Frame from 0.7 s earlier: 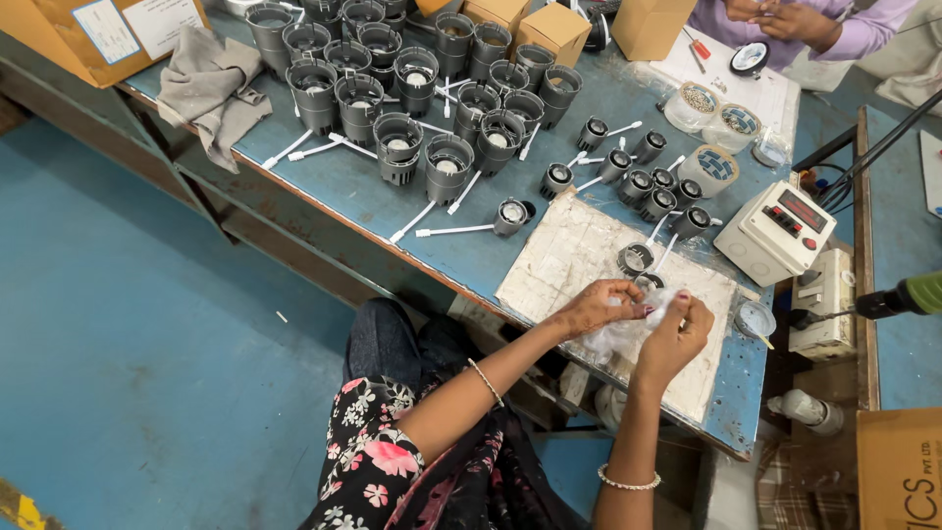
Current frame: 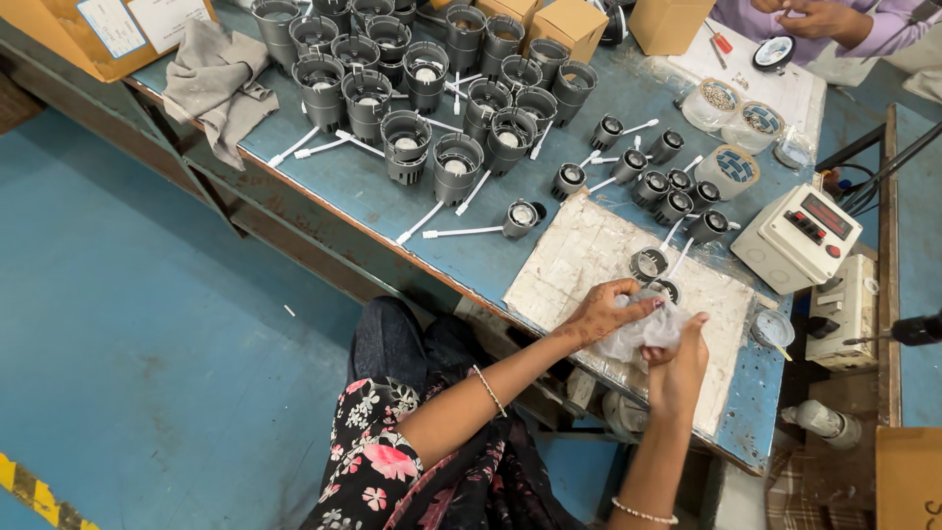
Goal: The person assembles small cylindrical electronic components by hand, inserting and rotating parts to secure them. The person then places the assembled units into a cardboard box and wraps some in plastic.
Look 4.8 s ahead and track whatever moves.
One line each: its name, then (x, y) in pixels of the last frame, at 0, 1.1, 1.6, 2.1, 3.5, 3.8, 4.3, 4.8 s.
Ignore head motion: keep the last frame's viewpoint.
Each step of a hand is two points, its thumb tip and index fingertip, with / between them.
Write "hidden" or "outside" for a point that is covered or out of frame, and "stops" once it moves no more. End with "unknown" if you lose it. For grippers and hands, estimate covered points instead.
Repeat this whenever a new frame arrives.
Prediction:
clear plastic bag: (645, 330) (644, 326) (655, 348) (650, 336) (623, 320) (621, 318) (630, 324) hidden
small grey cylindrical housing: hidden hidden hidden hidden (689, 294) (678, 256) (702, 261) (702, 261)
left hand: (656, 309)/(645, 310) (640, 293)/(652, 298) (651, 312)/(662, 327) (653, 315)/(659, 310) (611, 272)/(621, 275) (617, 282)/(615, 288) (630, 306)/(651, 302) (744, 375)/(761, 374)
right hand: (693, 321)/(670, 321) (677, 329)/(678, 323) (746, 338)/(735, 346) (649, 331)/(662, 325) (662, 301)/(701, 284) (635, 278)/(657, 246) (612, 336)/(627, 314) (746, 374)/(761, 361)

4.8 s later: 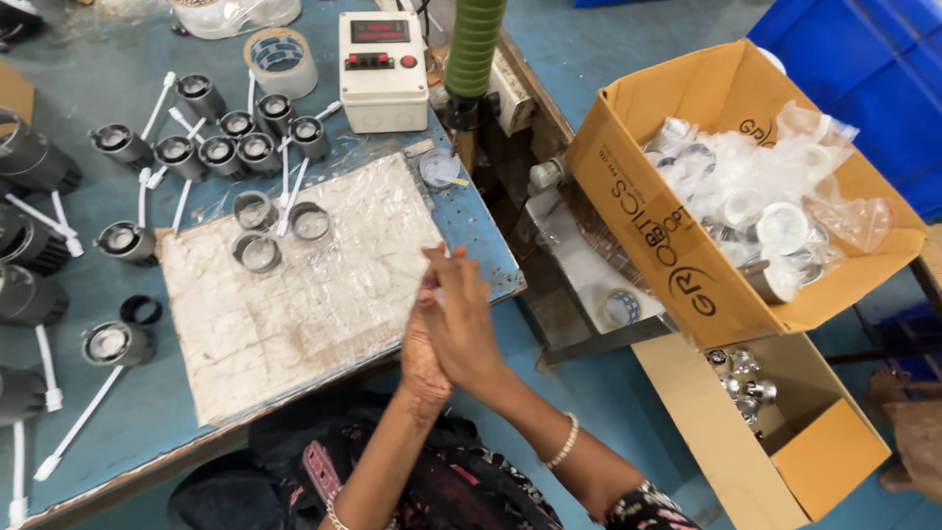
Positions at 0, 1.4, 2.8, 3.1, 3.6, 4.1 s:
plastic-wrapped cylindrical part: hidden (661, 182) (517, 270) (487, 251) (454, 282) (453, 292)
left hand: (430, 286)/(450, 255) (407, 223)/(411, 248) (487, 282)/(494, 273) (475, 273)/(472, 272) (438, 287)/(430, 275) (445, 288)/(446, 272)
right hand: (426, 291)/(432, 256) (656, 203)/(639, 166) (561, 208)/(550, 211) (494, 275)/(484, 260) (480, 283)/(477, 260) (472, 286)/(472, 268)

